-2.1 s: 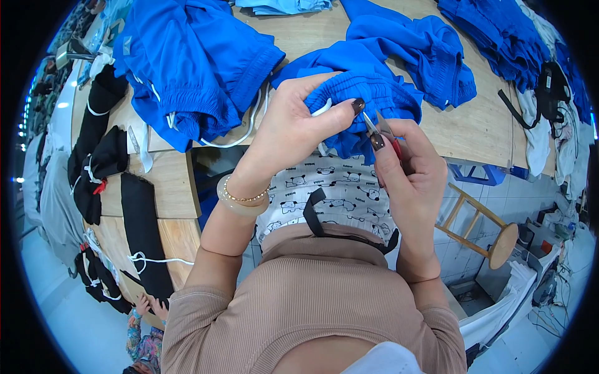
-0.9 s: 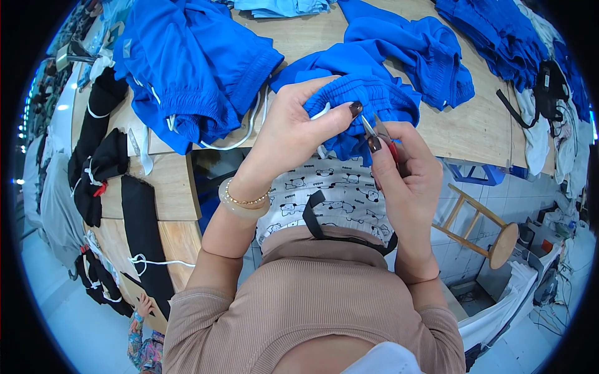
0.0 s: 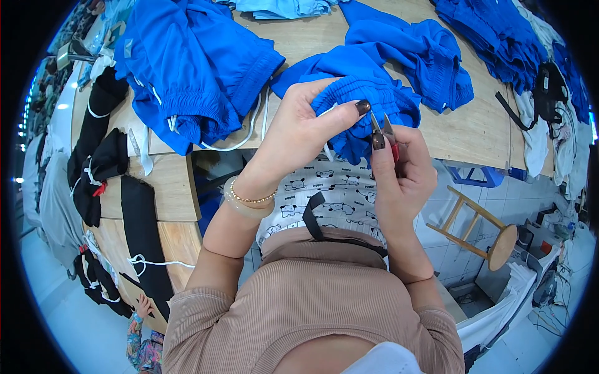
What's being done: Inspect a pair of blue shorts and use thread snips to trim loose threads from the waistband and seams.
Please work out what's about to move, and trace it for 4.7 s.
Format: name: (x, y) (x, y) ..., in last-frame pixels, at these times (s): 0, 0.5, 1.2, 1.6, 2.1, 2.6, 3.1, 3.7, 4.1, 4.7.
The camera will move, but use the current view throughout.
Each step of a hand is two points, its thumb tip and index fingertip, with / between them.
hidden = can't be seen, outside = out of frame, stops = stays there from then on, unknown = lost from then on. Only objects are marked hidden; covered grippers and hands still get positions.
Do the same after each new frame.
red-handled thread snips: (388, 142) (381, 149) (394, 144) (388, 142) (387, 139) (390, 141) (386, 141) (385, 142) (384, 139) (423, 140)
right hand: (377, 140)/(377, 133) (391, 127)/(370, 161) (393, 145)/(378, 153) (384, 142)/(371, 154) (381, 140)/(368, 149) (384, 143)/(374, 150) (378, 145)/(373, 154) (378, 147)/(372, 153) (380, 140)/(369, 142) (413, 138)/(403, 132)

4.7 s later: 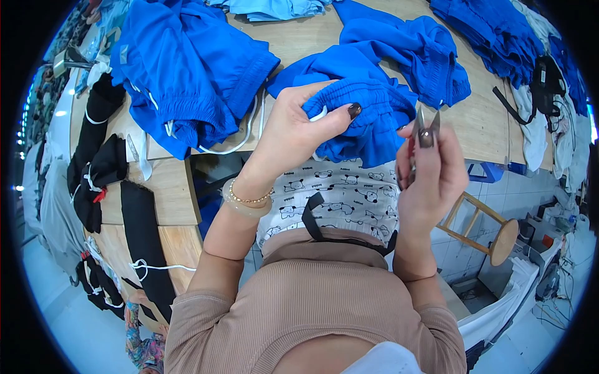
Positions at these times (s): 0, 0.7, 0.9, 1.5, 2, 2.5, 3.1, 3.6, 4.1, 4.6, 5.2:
red-handled thread snips: (422, 138) (390, 140) (388, 139) (389, 136) (395, 143) (419, 144) (388, 153) (394, 150) (393, 153) (390, 152) (387, 150)
right hand: (412, 137)/(402, 131) (384, 140)/(376, 150) (383, 140)/(374, 148) (383, 138)/(378, 137) (412, 126)/(378, 145) (437, 131)/(399, 155) (400, 137)/(378, 166) (416, 137)/(383, 156) (405, 137)/(387, 165) unknown

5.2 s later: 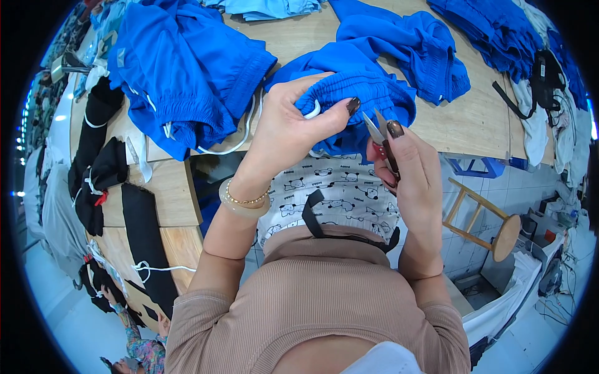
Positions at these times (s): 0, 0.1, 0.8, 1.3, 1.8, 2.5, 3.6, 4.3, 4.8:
red-handled thread snips: (384, 146) (384, 146) (384, 143) (385, 149) (387, 145) (389, 147) (385, 141) (396, 147) (386, 151)
right hand: (397, 127)/(377, 158) (398, 128)/(376, 157) (405, 130)/(371, 148) (402, 130)/(374, 159) (401, 129)/(375, 157) (404, 129)/(380, 158) (404, 127)/(372, 148) (412, 127)/(384, 158) (400, 129)/(373, 161)

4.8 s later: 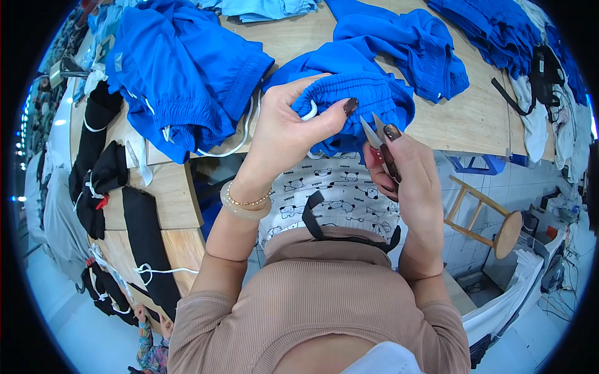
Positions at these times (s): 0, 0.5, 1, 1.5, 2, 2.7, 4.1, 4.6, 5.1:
blue shorts with white drawstring: (347, 88) (347, 86) (347, 85) (348, 86) (346, 87) (346, 85) (345, 106) (338, 101) (344, 97)
red-handled thread snips: (384, 151) (381, 147) (379, 145) (384, 152) (383, 149) (386, 141) (420, 90) (409, 123) (406, 127)
left hand: (348, 107)/(349, 98) (349, 103)/(351, 97) (354, 103)/(356, 97) (345, 105)/(348, 96) (346, 106)/(347, 94) (347, 106)/(350, 96) (336, 136)/(334, 126) (337, 117)/(340, 115) (348, 118)/(349, 115)
right hand: (398, 129)/(371, 161) (393, 131)/(367, 158) (395, 126)/(369, 152) (396, 131)/(372, 165) (394, 127)/(372, 164) (405, 125)/(375, 154) (392, 95)/(391, 92) (410, 125)/(399, 115) (396, 110)/(391, 114)

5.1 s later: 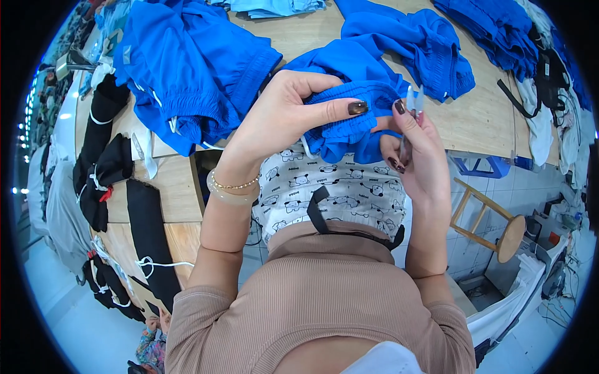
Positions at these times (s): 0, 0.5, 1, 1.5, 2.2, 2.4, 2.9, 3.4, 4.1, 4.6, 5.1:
blue shorts with white drawstring: (351, 91) (349, 94) (341, 99) (345, 90) (346, 89) (347, 88) (348, 84) (355, 84) stops
red-handled thread snips: (412, 122) (423, 86) (376, 72) (407, 125) (400, 121) (399, 120) (396, 125) (410, 140) (405, 128) (399, 128) (396, 126)
left hand: (355, 111)/(355, 108) (352, 138)/(348, 128) (357, 142)/(357, 124) (349, 115)/(348, 106) (348, 114)/(346, 103) (345, 113)/(345, 102) (347, 116)/(345, 99) (344, 116)/(349, 98) (344, 117)/(351, 96) (343, 116)/(354, 96) (348, 120)/(355, 98)
right hand: (402, 105)/(397, 109) (385, 87)/(387, 67) (359, 79)/(355, 75) (397, 140)/(400, 98) (391, 136)/(389, 97) (390, 133)/(388, 97) (382, 135)/(385, 101) (394, 145)/(401, 113) (394, 141)/(391, 102) (392, 140)/(389, 104) (382, 135)/(386, 101)

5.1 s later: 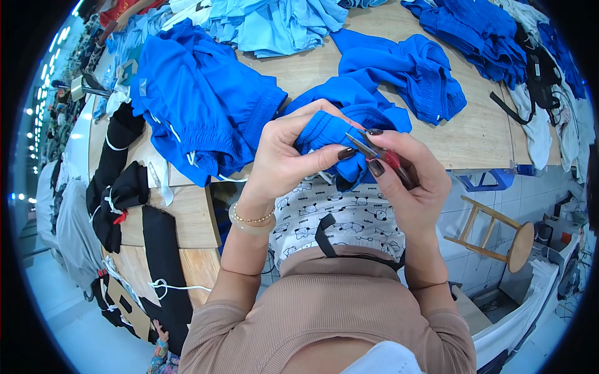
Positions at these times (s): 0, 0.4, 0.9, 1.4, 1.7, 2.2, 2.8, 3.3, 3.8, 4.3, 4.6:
blue shorts with white drawstring: (352, 120) (353, 120) (349, 120) (360, 113) (372, 120) (352, 129) (350, 124) stops
red-handled thread snips: (385, 157) (386, 156) (395, 156) (397, 157) (388, 158) (399, 141) (392, 158) (392, 156) (389, 154) (391, 151) (387, 156)
left hand: (345, 155)/(351, 135) (348, 152)/(351, 134) (349, 151)/(349, 131) (345, 146)/(349, 131) (337, 151)/(337, 138) (331, 145)/(336, 136) (345, 150)/(347, 140) (347, 151)/(348, 141) (348, 145)/(343, 136) (351, 145)/(348, 134) (353, 146)/(350, 137)
right hand: (374, 166)/(374, 137) (384, 164)/(382, 139) (385, 166)/(387, 136) (386, 168)/(386, 137) (375, 169)/(378, 132) (393, 156)/(391, 136) (389, 167)/(384, 139) (387, 168)/(380, 138) (379, 164)/(378, 134) (381, 159)/(386, 132) (383, 160)/(383, 137)

